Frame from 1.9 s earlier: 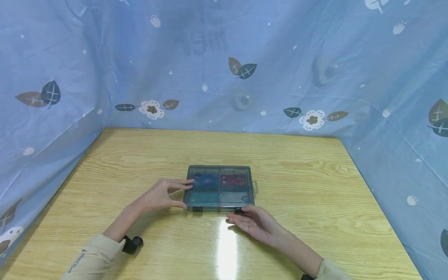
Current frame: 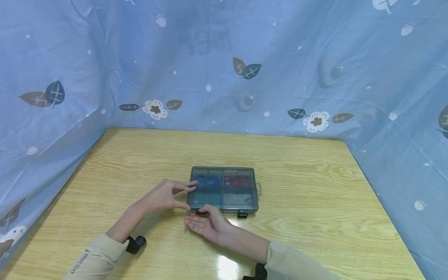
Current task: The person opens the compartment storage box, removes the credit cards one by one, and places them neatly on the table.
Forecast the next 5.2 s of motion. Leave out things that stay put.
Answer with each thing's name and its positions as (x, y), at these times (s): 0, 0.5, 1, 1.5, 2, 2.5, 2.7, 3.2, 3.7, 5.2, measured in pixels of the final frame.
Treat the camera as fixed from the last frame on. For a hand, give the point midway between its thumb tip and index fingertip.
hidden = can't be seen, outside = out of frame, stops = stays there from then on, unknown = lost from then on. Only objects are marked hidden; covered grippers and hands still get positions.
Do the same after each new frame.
left hand: (194, 201) (194, 201) (194, 201) (194, 200) (194, 201) (194, 201) (195, 200) (194, 200) (194, 198) (189, 188)
right hand: (195, 215) (195, 214) (196, 213) (193, 213) (195, 212) (193, 212) (196, 216) (197, 223) (232, 217) (255, 188)

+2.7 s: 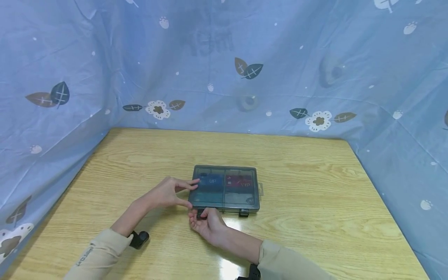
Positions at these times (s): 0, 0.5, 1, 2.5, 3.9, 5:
translucent gray compartment storage box: (225, 188) (224, 188) (224, 188) (225, 187) (224, 179) (224, 180)
left hand: (197, 199) (196, 199) (196, 197) (191, 187) (194, 197) (193, 196)
right hand: (198, 215) (199, 221) (234, 215) (257, 187) (252, 143) (250, 152)

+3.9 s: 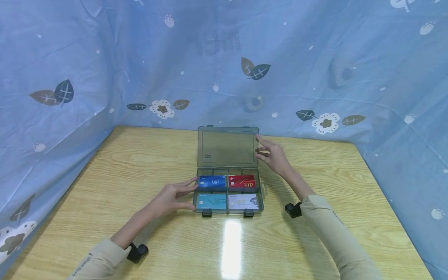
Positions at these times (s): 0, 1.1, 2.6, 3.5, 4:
right hand: (257, 145) (255, 154) (262, 156) (271, 183) (268, 200)

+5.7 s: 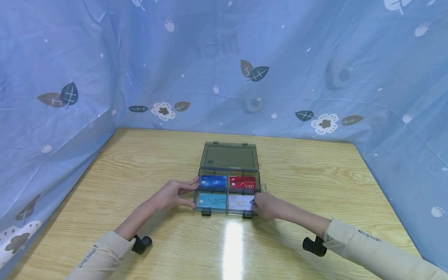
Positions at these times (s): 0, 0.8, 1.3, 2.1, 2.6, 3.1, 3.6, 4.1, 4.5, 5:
white card: (243, 202) (243, 203) (242, 202) (242, 198) (250, 197) (269, 190) (286, 187) (289, 182) (288, 173) (288, 163)
right hand: (258, 210) (254, 206) (255, 203) (250, 196) (260, 196) (280, 190) (297, 186) (300, 182) (300, 172) (300, 162)

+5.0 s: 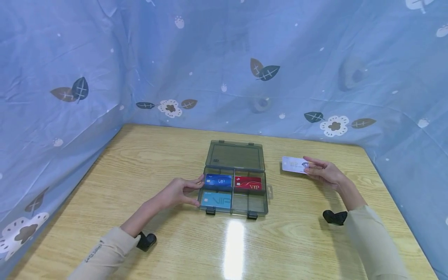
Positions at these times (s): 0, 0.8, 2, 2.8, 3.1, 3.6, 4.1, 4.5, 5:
white card: (295, 165) (293, 160) (286, 162) stops
right hand: (308, 164) (303, 160) (297, 160) (296, 163) (296, 163) (296, 162) (303, 158) (305, 161) (295, 167)

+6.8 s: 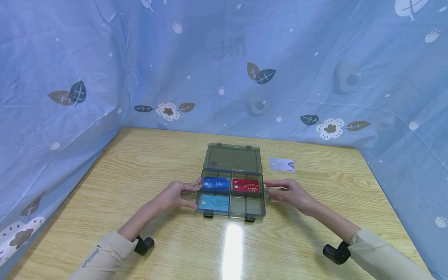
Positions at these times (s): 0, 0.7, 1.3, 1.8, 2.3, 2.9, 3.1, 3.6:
red VIP card: (246, 186) (246, 185) (245, 185) (245, 183) (246, 183) (250, 179) (253, 178) (263, 179)
right hand: (268, 188) (257, 190) (256, 188) (256, 181) (253, 182) (260, 178) (263, 178) (274, 178)

